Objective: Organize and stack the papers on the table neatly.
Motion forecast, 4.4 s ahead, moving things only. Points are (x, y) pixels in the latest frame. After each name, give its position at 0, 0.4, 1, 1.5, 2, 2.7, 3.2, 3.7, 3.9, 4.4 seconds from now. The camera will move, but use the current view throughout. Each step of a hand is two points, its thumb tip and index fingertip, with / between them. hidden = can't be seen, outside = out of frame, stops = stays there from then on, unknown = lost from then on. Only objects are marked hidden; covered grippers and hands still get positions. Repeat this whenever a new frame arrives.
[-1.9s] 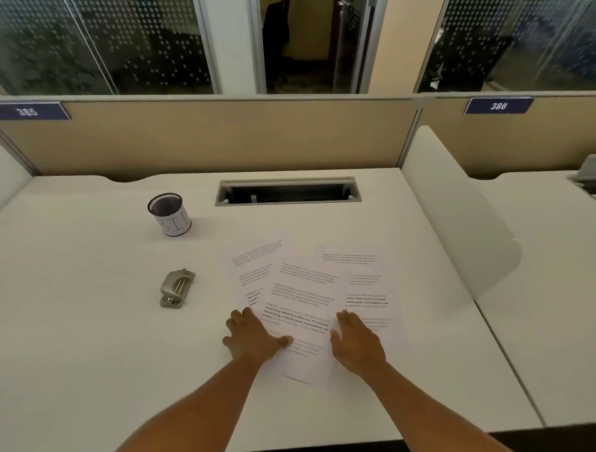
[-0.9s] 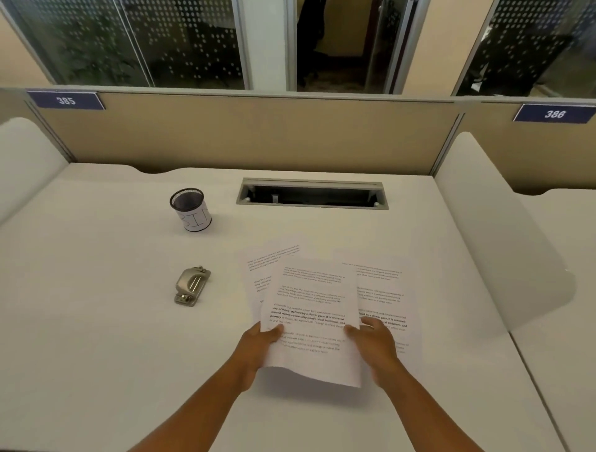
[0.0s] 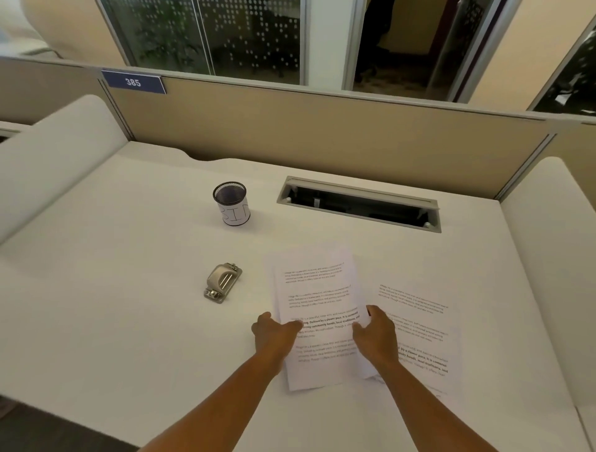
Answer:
printed white paper sheets: (319, 317) (317, 315) (349, 315) (364, 299) (401, 348) (418, 364) (412, 358) (395, 334) (391, 317) (391, 269)
left hand: (300, 321)/(274, 317) (298, 316)/(300, 308) (316, 302)/(321, 296) (332, 289)/(335, 281) (371, 336)/(373, 329) (399, 366)/(375, 350) (395, 354)/(391, 349) (364, 328)/(365, 322) (357, 316)/(359, 309) (353, 284)/(353, 265)
right hand: (355, 324)/(359, 313) (351, 321)/(362, 305) (386, 310)/(404, 306) (438, 318)/(411, 322) (438, 330)/(437, 328) (459, 374)/(470, 366) (449, 374)/(465, 362) (429, 354)/(452, 348) (422, 339)/(429, 333) (419, 293)/(432, 275)

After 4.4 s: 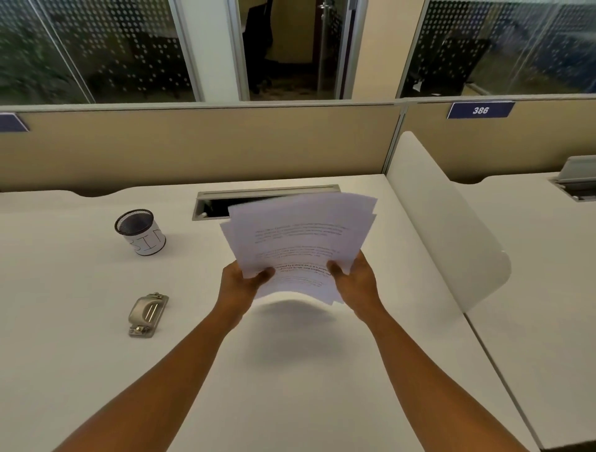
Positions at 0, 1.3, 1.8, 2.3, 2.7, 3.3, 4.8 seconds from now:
printed white paper sheets: (299, 248) (297, 264) (328, 232) (306, 257) (301, 275) (300, 285) (307, 250)
left hand: (273, 272)/(268, 255) (267, 287)/(265, 276) (267, 284)/(265, 277) (256, 280)/(256, 271) (248, 288)/(249, 279) (247, 292)/(246, 282) (234, 271)/(221, 262)
right hand: (328, 262)/(335, 244) (333, 276)/(334, 264) (337, 272)/(344, 254) (357, 285)/(368, 272) (355, 298)/(362, 287) (350, 297)/(357, 283) (355, 282)/(358, 268)

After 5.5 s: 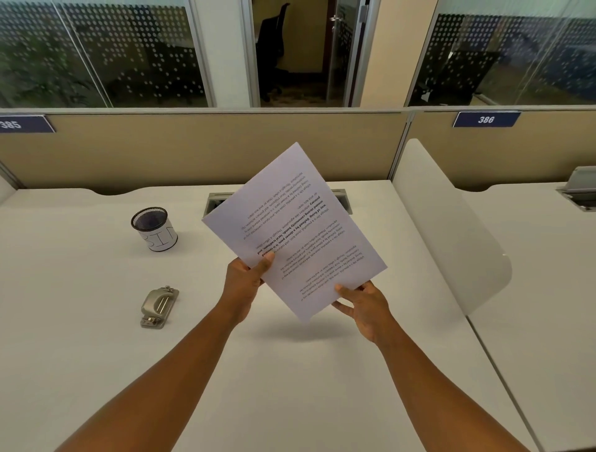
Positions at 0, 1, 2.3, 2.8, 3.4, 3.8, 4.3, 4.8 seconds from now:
printed white paper sheets: (298, 233) (307, 268) (340, 227) (313, 254) (305, 270) (305, 276) (304, 276) (309, 255)
left hand: (272, 255)/(269, 244) (279, 273)/(282, 266) (269, 266)/(271, 262) (259, 256)/(263, 253) (253, 267)/(256, 264) (256, 278)/(256, 268) (254, 279)/(256, 271) (245, 267)/(245, 265)
right hand: (335, 289)/(341, 271) (341, 296)/(342, 283) (341, 273)/(345, 257) (346, 277)/(356, 262) (351, 287)/(356, 273) (353, 286)/(358, 274) (354, 284)/(356, 276) (355, 278)/(357, 267)

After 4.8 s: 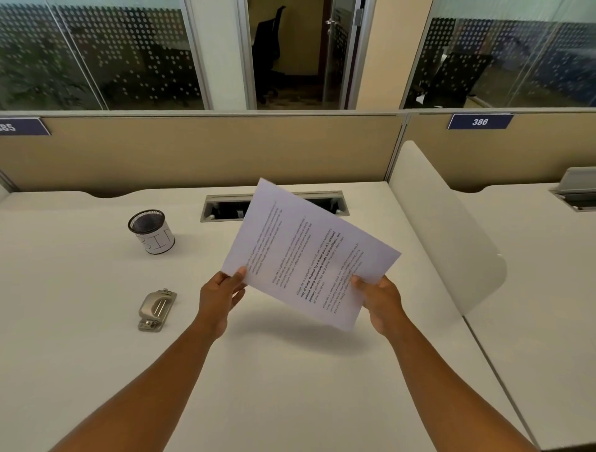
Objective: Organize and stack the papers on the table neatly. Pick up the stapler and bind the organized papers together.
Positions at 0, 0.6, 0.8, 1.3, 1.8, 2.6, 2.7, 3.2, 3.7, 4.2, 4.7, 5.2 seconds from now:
printed white paper sheets: (307, 256) (296, 242) (294, 243) (293, 271) (300, 294) (289, 291) (288, 292) (284, 292) (288, 287) (298, 283) (305, 284) (303, 288)
metal hole punch (stapler): (156, 310) (156, 310) (156, 310) (156, 310) (156, 310) (155, 303) (154, 305) (156, 308) (174, 305) (226, 295) (246, 291) (250, 290)
left hand: (243, 270)/(243, 267) (275, 261)/(276, 256) (273, 259)/(274, 252) (269, 272)/(271, 266) (274, 288)/(276, 284) (162, 293)/(159, 295) (154, 298)/(146, 299) (147, 303)/(154, 316) (163, 299)/(166, 315) (218, 292)/(218, 301) (238, 288)/(239, 300) (243, 289)/(243, 301)
right hand: (353, 279)/(355, 268) (328, 290)/(332, 271) (330, 288)/(335, 271) (342, 284)/(345, 278) (331, 295)/(331, 289) (322, 301)/(318, 295) (321, 301)/(317, 296) (318, 301)/(313, 295) (322, 297)/(316, 292) (332, 296)/(327, 291) (337, 299)/(332, 293) (336, 300)/(332, 293)

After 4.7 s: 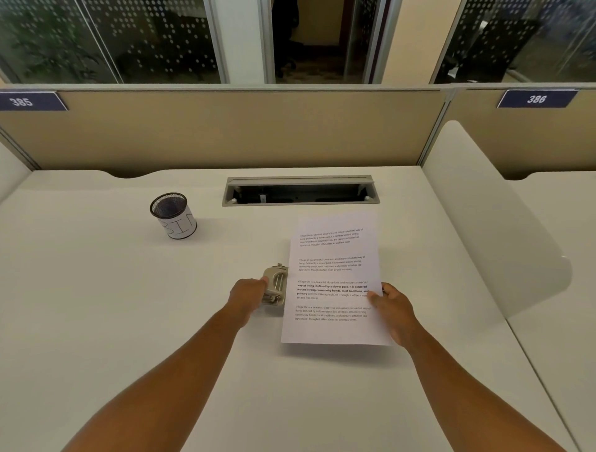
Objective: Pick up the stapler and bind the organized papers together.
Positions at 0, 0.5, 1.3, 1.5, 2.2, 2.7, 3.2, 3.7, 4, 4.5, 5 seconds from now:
printed white paper sheets: (336, 279) (334, 283) (336, 293) (336, 296) (337, 299) (334, 297) (334, 297) (334, 297) (334, 297) (334, 297) (340, 300)
metal hole punch (stapler): (275, 285) (279, 284) (290, 292) (293, 292) (294, 290) (294, 290) (293, 289) (294, 291) (294, 292) (297, 294) (303, 301)
left hand: (265, 280)/(266, 292) (269, 281)/(270, 293) (283, 287)/(281, 301) (285, 289)/(283, 303) (286, 287)/(285, 293) (293, 288)/(285, 288) (289, 290)/(280, 287) (291, 290)/(281, 287) (293, 290)/(282, 289) (299, 299)/(274, 303) (304, 324)/(290, 323)
right hand: (370, 296)/(365, 290) (369, 297)/(364, 289) (370, 302)/(365, 295) (371, 304)/(366, 297) (373, 299)/(377, 301) (358, 306)/(367, 294) (357, 307)/(367, 296) (357, 305)/(365, 294) (357, 303)/(365, 291) (361, 311)/(375, 291) (364, 323)/(380, 299)

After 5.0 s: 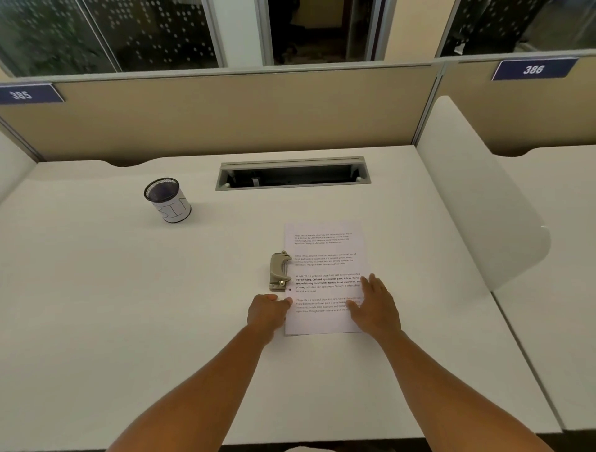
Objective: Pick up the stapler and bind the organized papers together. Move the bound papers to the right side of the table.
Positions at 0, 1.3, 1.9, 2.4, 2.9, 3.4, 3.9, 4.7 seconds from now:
printed white paper sheets: (327, 277) (343, 250) (343, 244) (345, 232) (355, 222) (372, 226) (397, 217) (403, 222)
left hand: (290, 298)/(279, 298) (295, 271)/(297, 269) (293, 246)/(298, 250) (296, 217)/(300, 221) (309, 239)/(310, 237) (334, 234)/(332, 232) (360, 226)/(360, 227) (376, 226)/(367, 223)
right hand: (349, 297)/(366, 274) (383, 274)/(381, 265) (384, 266)/(383, 258) (386, 255)/(385, 248) (398, 246)/(397, 238) (419, 237)/(413, 229) (449, 226)/(437, 218) (447, 224)/(451, 218)

